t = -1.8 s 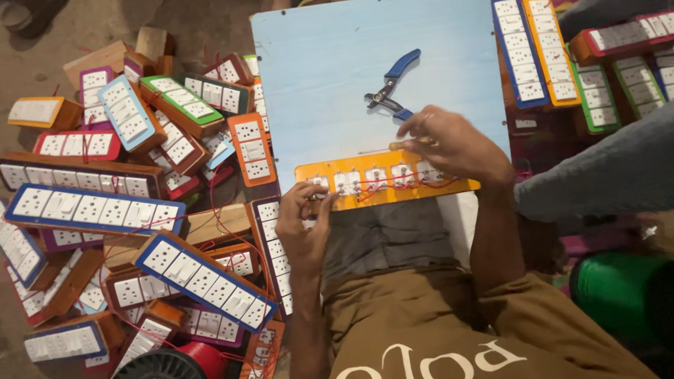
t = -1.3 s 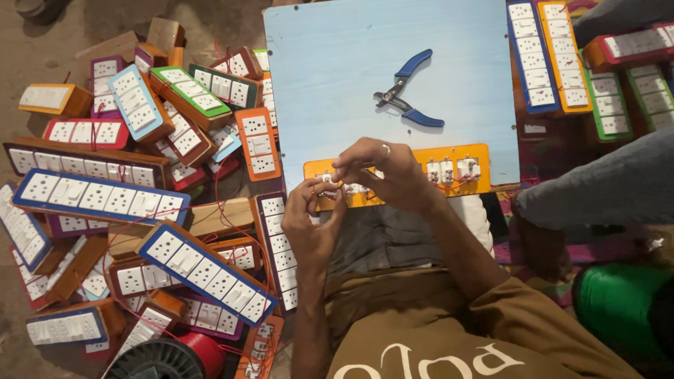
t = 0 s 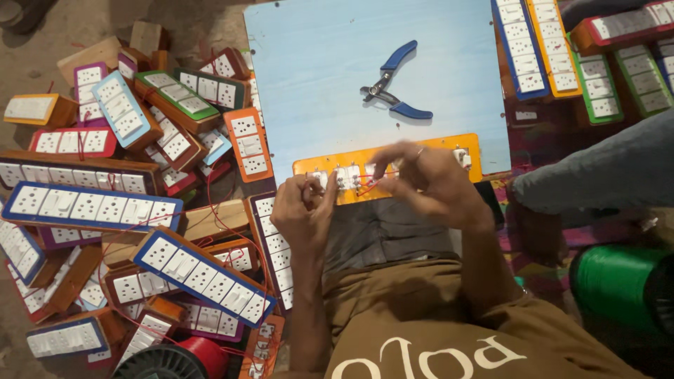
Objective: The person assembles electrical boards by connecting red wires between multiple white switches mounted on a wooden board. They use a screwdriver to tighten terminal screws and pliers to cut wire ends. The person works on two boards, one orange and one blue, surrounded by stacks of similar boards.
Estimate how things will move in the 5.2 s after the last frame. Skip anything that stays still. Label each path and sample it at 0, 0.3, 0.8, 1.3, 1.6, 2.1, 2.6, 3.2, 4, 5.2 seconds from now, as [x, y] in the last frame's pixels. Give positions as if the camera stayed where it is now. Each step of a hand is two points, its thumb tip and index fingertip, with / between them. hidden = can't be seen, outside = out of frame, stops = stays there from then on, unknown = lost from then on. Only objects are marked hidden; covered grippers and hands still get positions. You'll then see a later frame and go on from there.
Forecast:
long red wire: hidden hidden [317, 188] [319, 187] [320, 188] [330, 181] hidden hidden hidden hidden
left hand: [331, 175]/[311, 186] [287, 192]/[295, 185] [311, 194]/[307, 181] [313, 193]/[309, 183] [310, 200]/[311, 182] [321, 203]/[325, 175] [332, 199]/[331, 172] [326, 197]/[321, 185] [321, 201]/[322, 187] [325, 193]/[347, 178]
right hand: [383, 182]/[376, 159] [346, 192]/[349, 182] [341, 188]/[341, 181] [336, 181]/[338, 172] [336, 182]/[338, 174] [337, 182]/[340, 174] [332, 177]/[336, 165] [328, 192]/[318, 187] [328, 207]/[310, 184] [331, 196]/[340, 175]

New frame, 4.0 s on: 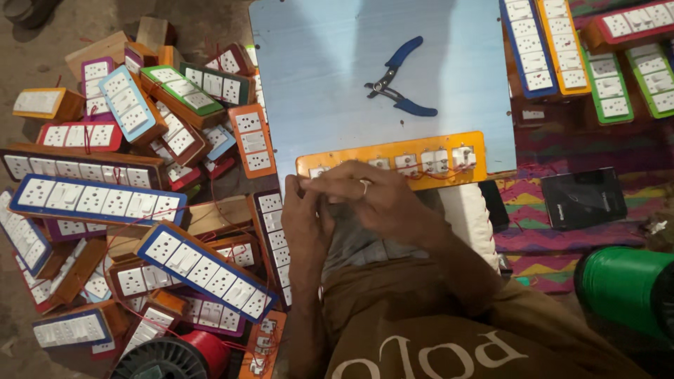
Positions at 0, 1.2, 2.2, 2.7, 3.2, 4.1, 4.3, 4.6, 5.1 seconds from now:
blue-handled pliers: [389, 84] [389, 84] [389, 84] [389, 84] [531, 87] [455, 223] [448, 179] [443, 182] [461, 191]
short red wire: hidden hidden [390, 93] [378, 101] [380, 99] [360, 131] [354, 141] [356, 133] [375, 104]
long red wire: hidden hidden hidden [334, 223] [336, 227] [393, 273] [393, 273] hidden hidden
left hand: [319, 199]/[320, 185] [322, 190]/[344, 175] [431, 175]/[423, 163] [420, 165]/[413, 160] [418, 175]/[415, 158] [398, 165]/[402, 166] [416, 164]/[413, 162] [415, 163]/[417, 155] [433, 171]/[414, 185]
right hand: [324, 205]/[306, 181] [327, 194]/[336, 172] [419, 92]/[428, 100] [389, 85]/[383, 51] [535, 96]/[500, 104] [436, 226]/[442, 217] [429, 194]/[446, 150] [428, 195]/[439, 152] [438, 209]/[433, 175]

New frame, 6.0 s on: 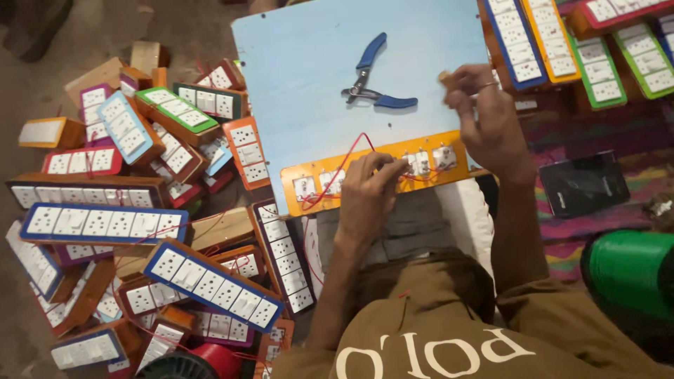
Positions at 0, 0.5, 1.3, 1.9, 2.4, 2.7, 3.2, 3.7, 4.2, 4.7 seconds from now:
yellow-handled screwdriver: [447, 80] [438, 104] [435, 106] [432, 105] [432, 104] [431, 103] [455, 126] [441, 155] [440, 162] [433, 161]
short red wire: [362, 134] [371, 124] [361, 121] [351, 127] [361, 122] [352, 124] [360, 131] [357, 135] stops
left hand: [400, 173]/[403, 161] [400, 178]/[398, 175] [407, 172]/[401, 170] [405, 169]/[403, 165] [406, 174]/[410, 137] [402, 165]/[401, 137] [407, 171]/[412, 155] [418, 171]/[412, 164] stops
right hand: [446, 97]/[448, 82] [441, 113]/[442, 101] [436, 112]/[437, 103] [433, 113]/[433, 102] [434, 110]/[434, 101] [432, 109]/[433, 100] [463, 131]/[494, 117] [439, 162]/[466, 145] [437, 165]/[446, 151] [435, 160]/[438, 148]

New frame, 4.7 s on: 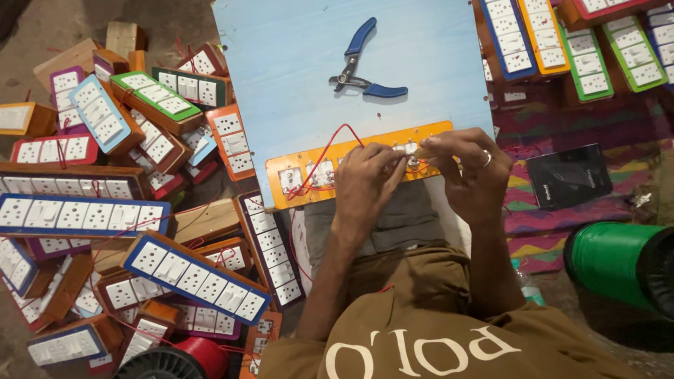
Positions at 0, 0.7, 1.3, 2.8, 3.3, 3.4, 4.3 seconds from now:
yellow-handled screwdriver: [424, 152] [427, 153] [422, 151] [434, 114] [392, 133] stops
orange switch panel: [361, 164] [361, 164] [361, 164] [361, 164] [372, 206] [362, 247] [359, 245]
short red wire: [345, 124] [347, 122] [347, 122] [353, 133] [345, 251] [349, 279] [367, 300]
left hand: [407, 161]/[401, 155] [404, 162]/[404, 150] [393, 168]/[404, 149] [402, 166]/[391, 149] [376, 238]/[385, 225] [343, 244]/[380, 224] [254, 261]/[433, 224]
right hand: [427, 150]/[430, 138] [428, 152]/[431, 136] [424, 152]/[430, 134] [438, 118]/[472, 97] [398, 264]/[395, 275] [418, 295]/[413, 304] outside/[567, 344]

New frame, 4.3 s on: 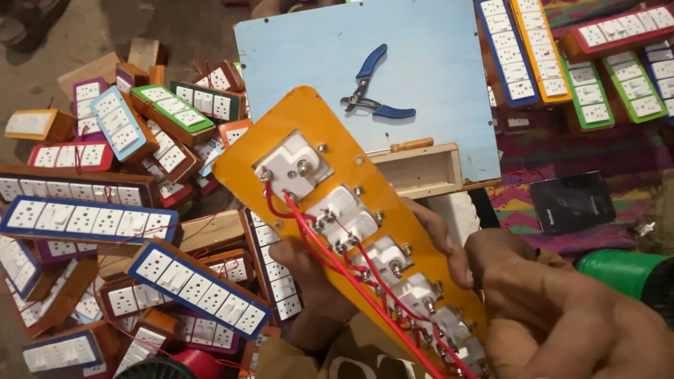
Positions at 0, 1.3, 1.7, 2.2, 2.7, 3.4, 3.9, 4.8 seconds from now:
orange switch panel: [363, 247] [394, 119] [385, 149] [408, 158] [400, 163] [399, 157] [395, 157] [385, 179]
left hand: [266, 254]/[434, 231] [337, 181]/[359, 164] [373, 191]/[374, 187] [378, 182]/[376, 188] [371, 185]/[370, 187] [372, 191]/[367, 185] [378, 200]/[363, 212] [366, 190]/[357, 185]
right hand: outside/[559, 344] [433, 189]/[453, 145] [421, 189]/[430, 145] [444, 189]/[450, 148] [436, 198]/[438, 151] [426, 192]/[432, 148] [421, 193]/[426, 145] [398, 199]/[407, 155]

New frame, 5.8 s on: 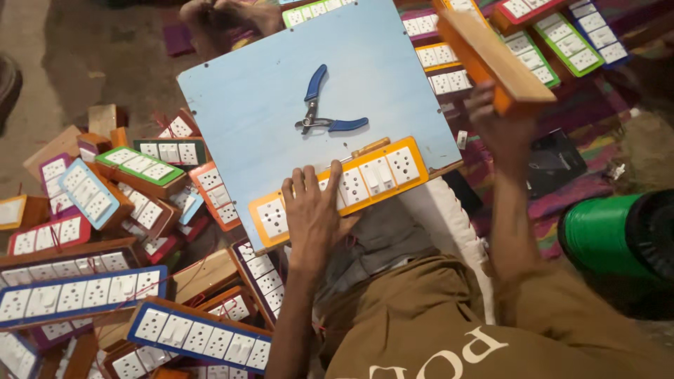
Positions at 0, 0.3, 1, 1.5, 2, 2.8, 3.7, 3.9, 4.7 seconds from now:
orange switch panel: [339, 192] [321, 165] [61, 291] outside outside stops
open wooden box: [343, 206] [328, 179] [89, 274] [82, 363] [81, 378] stops
blue switch panel: [418, 69] [401, 93] [352, 163] [335, 175] [300, 191] [336, 180] [329, 195] stops
open wooden box: [493, 58] [512, 93] [347, 178] [329, 202] [329, 202] hidden hidden hidden hidden
long red wire: [339, 338] [339, 338] [339, 338] [339, 338] [339, 338] hidden [337, 242] [282, 256] hidden
left hand: [356, 215]/[332, 160] [348, 184]/[322, 133] [124, 304]/[50, 319] [104, 339]/outside [227, 268]/[196, 203] [289, 206]/[268, 200] [338, 269]/[339, 268] [317, 251]/[328, 251] [370, 252]/[354, 221]
right hand: [515, 87]/[466, 82] [507, 152]/[509, 101] [406, 187]/[400, 123] [358, 216]/[344, 139] [314, 223]/[272, 147] [425, 122]/[397, 110] [413, 147]/[411, 148] [358, 305]/[353, 285] [378, 256]/[358, 253]

